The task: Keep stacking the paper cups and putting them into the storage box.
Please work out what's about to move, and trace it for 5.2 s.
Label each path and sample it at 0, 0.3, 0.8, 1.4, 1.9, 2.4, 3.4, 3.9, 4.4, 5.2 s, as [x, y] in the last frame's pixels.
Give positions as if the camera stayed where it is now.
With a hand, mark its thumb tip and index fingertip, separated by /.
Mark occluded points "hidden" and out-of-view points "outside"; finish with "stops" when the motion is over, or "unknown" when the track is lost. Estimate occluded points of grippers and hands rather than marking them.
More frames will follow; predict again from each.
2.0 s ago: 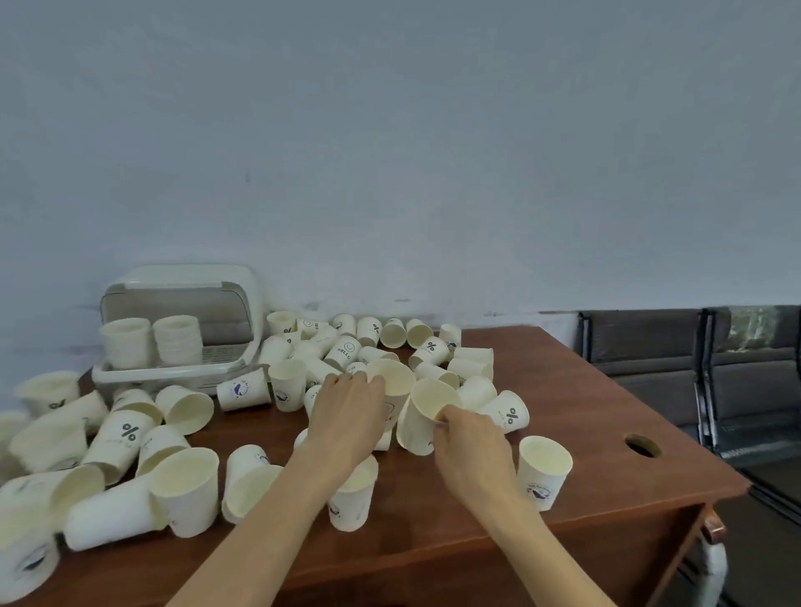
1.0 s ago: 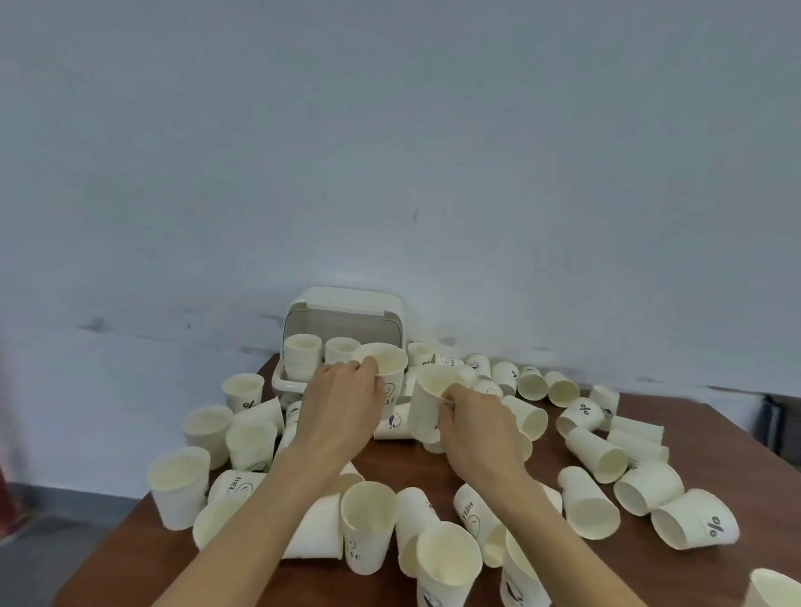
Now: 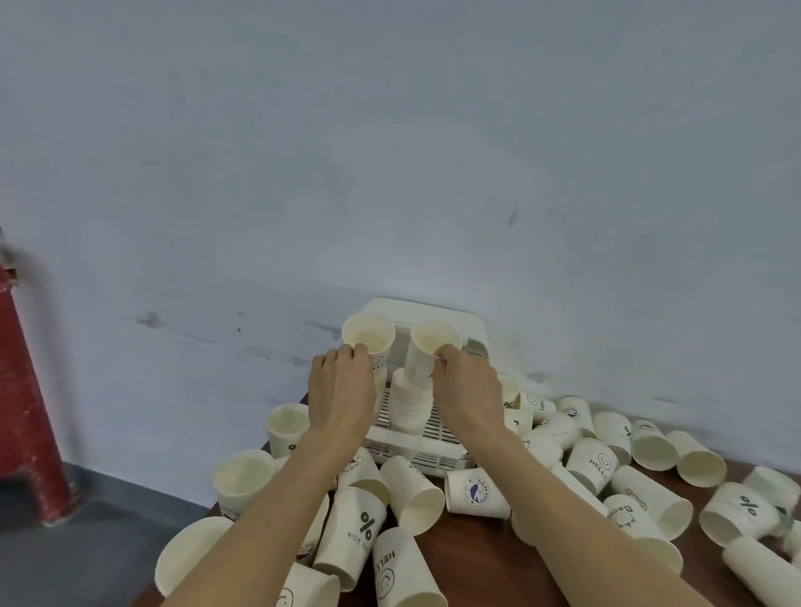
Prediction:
white paper cup: [369, 343] [364, 354] [365, 372] hidden hidden hidden hidden hidden hidden hidden
white paper cup: [429, 350] [418, 367] [409, 380] hidden hidden hidden hidden hidden hidden hidden
paper cup with sheep print: [641, 532] [641, 532] [641, 532] [641, 532] [641, 532] [641, 532] [641, 532] [666, 526] [676, 520] [600, 445]
white printed paper cup: [763, 569] [763, 569] [763, 569] [763, 569] [763, 569] [763, 569] [763, 569] [779, 577] [759, 551] [659, 456]
left hand: [356, 371]/[360, 371] [349, 371]/[358, 361] [351, 396]/[358, 376] [458, 429]/[456, 399] [595, 492]/[580, 450] [628, 503]/[617, 465] [676, 527]/[676, 520] [651, 528]/[654, 507] [661, 508]/[662, 503] [593, 436]/[588, 433]
right hand: [448, 359]/[440, 360] [433, 379]/[425, 379] [431, 400]/[420, 392] [492, 440]/[479, 407] [651, 514]/[626, 470] [733, 544]/[704, 496] outside/[796, 547] outside outside [701, 469]/[683, 465]

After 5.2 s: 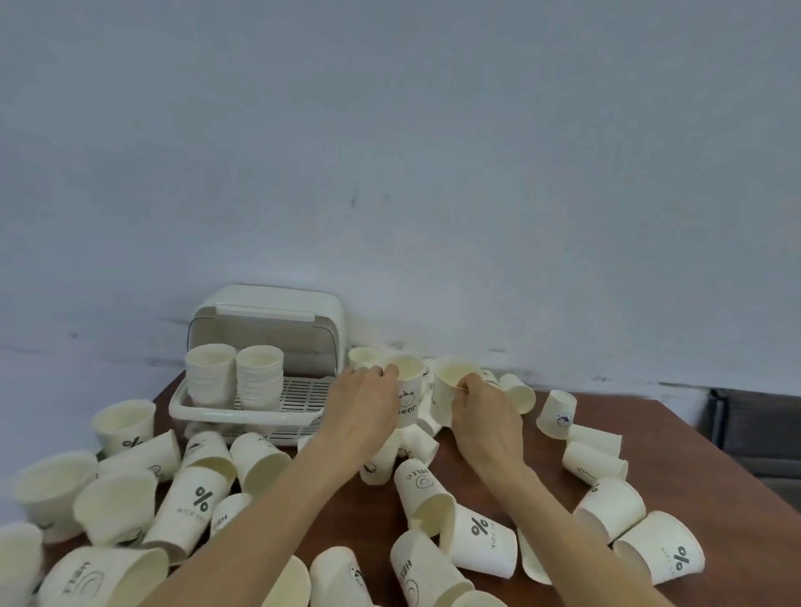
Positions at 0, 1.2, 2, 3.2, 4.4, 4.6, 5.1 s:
paper cup with sheep print: [403, 387] [199, 343] [193, 355] hidden hidden hidden hidden
white printed paper cup: [451, 388] [245, 345] [245, 359] hidden hidden hidden hidden
paper cup with round logo: [379, 461] [379, 461] [379, 461] [379, 461] [383, 436] [368, 428] [337, 420]
paper cup with sheep print: [392, 403] [392, 403] [392, 403] [392, 403] [392, 403] [387, 395] [375, 383]
left hand: [391, 378]/[391, 378] [178, 354]/[194, 346] [210, 400]/[209, 365] [347, 459]/[351, 430] [362, 413]/[367, 415] [352, 395]/[352, 398] [318, 386]/[316, 393]
right hand: [472, 391]/[464, 392] [281, 346]/[274, 345] [289, 384]/[272, 358] [436, 473]/[424, 436] [413, 390]/[409, 385] [397, 394]/[396, 396] [393, 371]/[399, 377]

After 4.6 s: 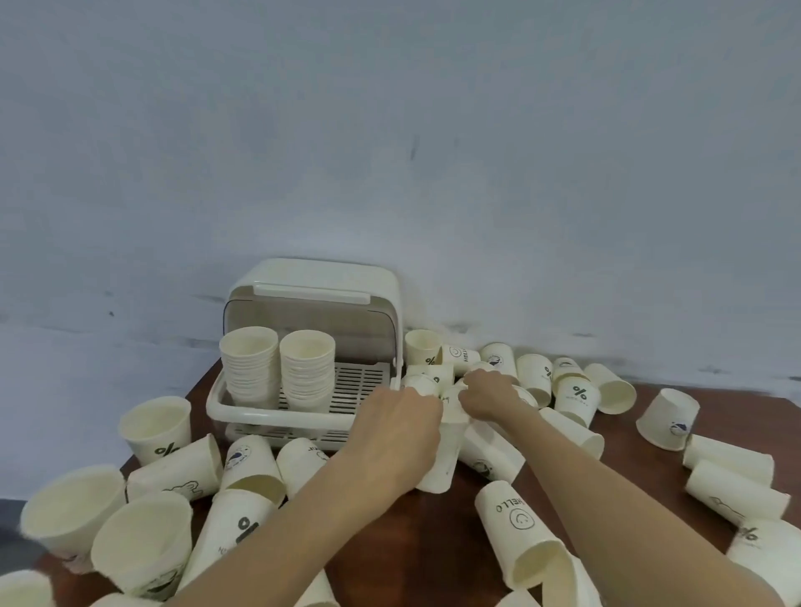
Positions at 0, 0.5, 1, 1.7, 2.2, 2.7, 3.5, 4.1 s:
paper cup with round logo: [444, 444] [400, 438] [335, 423] [207, 307] [231, 333] hidden hidden hidden
paper cup with sheep print: [458, 394] [448, 383] [384, 344] [285, 316] [293, 344] hidden hidden hidden
stack of paper cups: [250, 365] [250, 365] [250, 365] [250, 365] [250, 365] [248, 357] [276, 332] [279, 332]
stack of paper cups: [308, 370] [308, 370] [308, 370] [308, 370] [308, 370] [302, 363] [317, 338] [323, 339]
left hand: [428, 407]/[426, 409] [387, 398]/[384, 406] [333, 375]/[320, 389] [194, 316]/[203, 329] [202, 341]/[224, 333] [268, 365]/[219, 331] [289, 348]/[256, 335] [281, 357]/[255, 337]
right hand: [470, 393]/[467, 394] [470, 368]/[475, 374] [410, 337]/[401, 340] [305, 315]/[305, 325] [320, 360]/[310, 366] [281, 389]/[330, 360] [295, 356]/[330, 337] [311, 372]/[329, 371]

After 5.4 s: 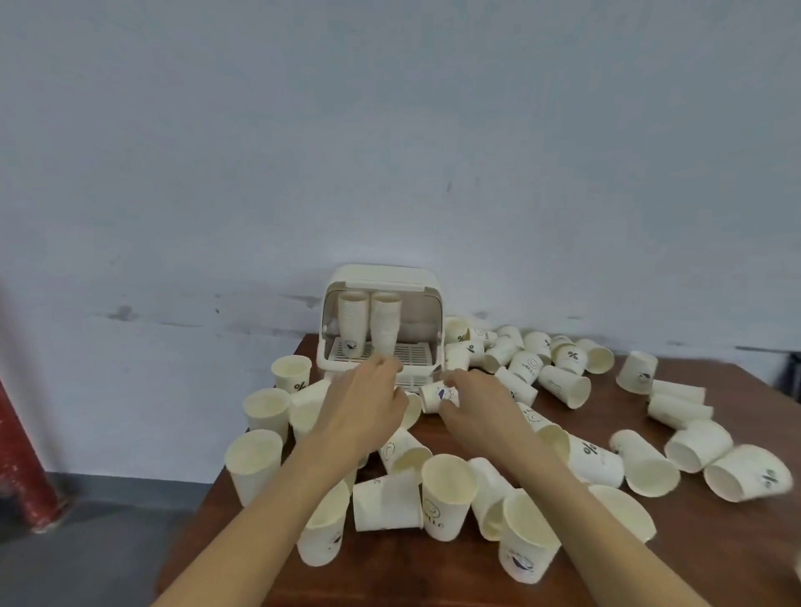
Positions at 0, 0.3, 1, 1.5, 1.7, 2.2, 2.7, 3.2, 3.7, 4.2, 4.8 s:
paper cup with smiley print: [447, 496] [447, 496] [447, 496] [469, 494] [470, 470] [464, 446] [432, 420] [390, 345] [348, 327] [355, 346] [355, 348]
paper cup with blue logo: [528, 536] [528, 536] [528, 536] [518, 512] [528, 494] [540, 469] [475, 401] [427, 341] [394, 337] [386, 350] [387, 351]
left hand: [402, 376]/[403, 354] [448, 419]/[452, 403] [466, 462]/[463, 458] [482, 479]/[474, 486] [479, 467]/[471, 472] [468, 444]/[457, 454] [435, 408]/[428, 417] [395, 342]/[393, 350] [344, 324]/[349, 331] [342, 352]/[347, 351] [340, 359]/[346, 355]
right hand: [449, 395]/[449, 384] [498, 430]/[495, 414] [519, 484]/[516, 473] [520, 544]/[524, 541] [523, 525]/[531, 531] [557, 529]/[547, 516] [491, 447]/[481, 429] [441, 372]/[434, 375] [405, 346]/[399, 352] [397, 363]/[392, 357] [395, 363]/[391, 355]

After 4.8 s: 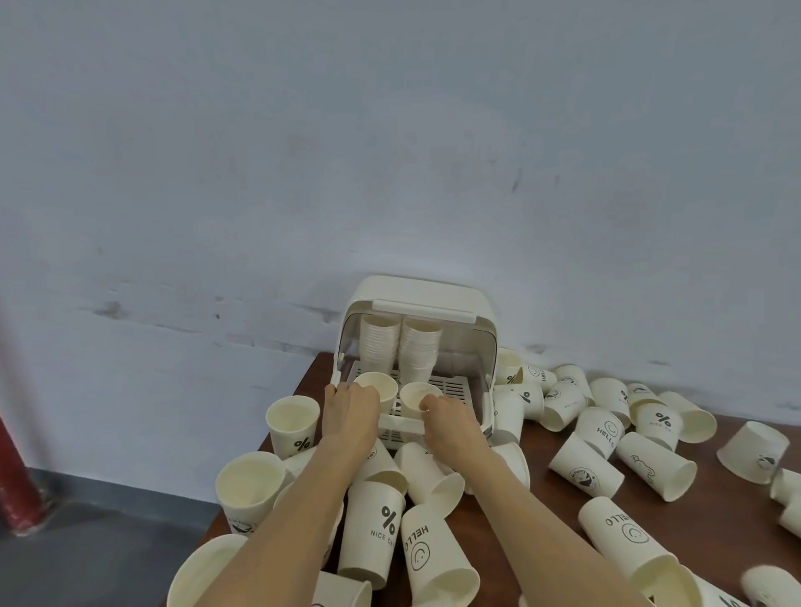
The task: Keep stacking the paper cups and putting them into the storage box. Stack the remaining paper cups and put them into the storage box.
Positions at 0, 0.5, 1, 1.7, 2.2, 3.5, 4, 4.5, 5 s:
paper cup with HELLO smiley: outside outside outside outside outside outside [651, 562] [529, 494] [391, 377]
paper cup with blue logo: outside outside outside outside outside outside outside [623, 566] [466, 387]
left hand: [356, 407]/[364, 400] [383, 416]/[368, 381] [463, 527]/[470, 483] outside outside outside [616, 555]/[609, 551] [517, 494]/[505, 483] [365, 398]/[371, 403]
right hand: [428, 417]/[423, 404] [437, 427]/[432, 395] [554, 553]/[539, 496] outside outside outside outside [646, 571]/[644, 577] [489, 396]/[477, 403]

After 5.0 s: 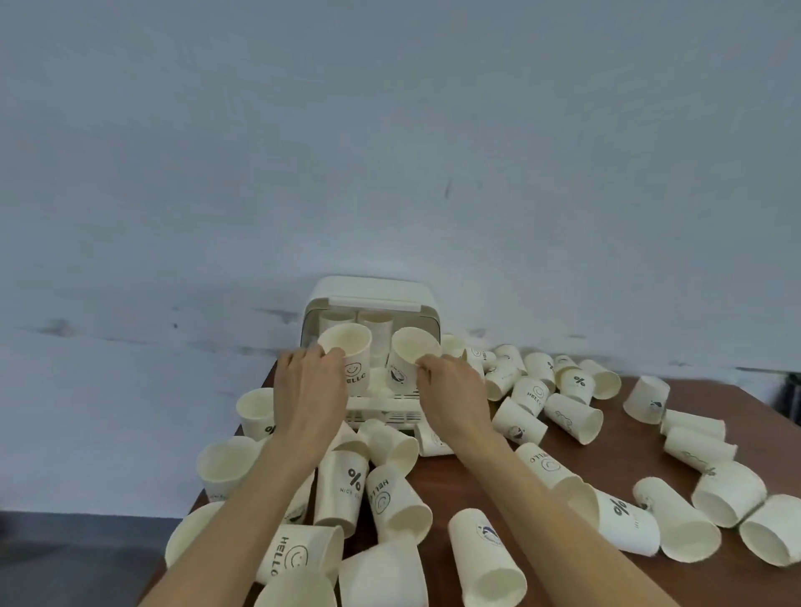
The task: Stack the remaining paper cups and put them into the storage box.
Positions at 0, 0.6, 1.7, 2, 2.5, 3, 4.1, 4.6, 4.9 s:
paper cup with HELLO smiley: [348, 357] [333, 368] [328, 375] stops
paper cup with blue logo: [411, 359] [382, 375] [375, 378] stops
paper cup with line drawing: [573, 418] [573, 418] [573, 418] [573, 418] [573, 418] [573, 418] [578, 411] [601, 400] [582, 391]
paper cup with line drawing: [700, 449] [700, 449] [700, 449] [700, 449] [700, 449] [700, 449] [672, 431] [647, 392] [613, 381]
left hand: [326, 376]/[332, 379] [312, 378]/[323, 372] [362, 394]/[361, 373] [449, 410]/[443, 387] [586, 490]/[580, 456] [635, 511]/[636, 473] [576, 427]/[578, 418] [588, 403]/[588, 395] [568, 391]/[566, 387]
right hand: [429, 363]/[421, 371] [396, 388]/[391, 386] [409, 403]/[401, 372] [479, 418]/[468, 387] [622, 494]/[604, 454] [697, 518]/[681, 477] [680, 434]/[678, 437] [650, 404]/[650, 404] [637, 396]/[625, 392]

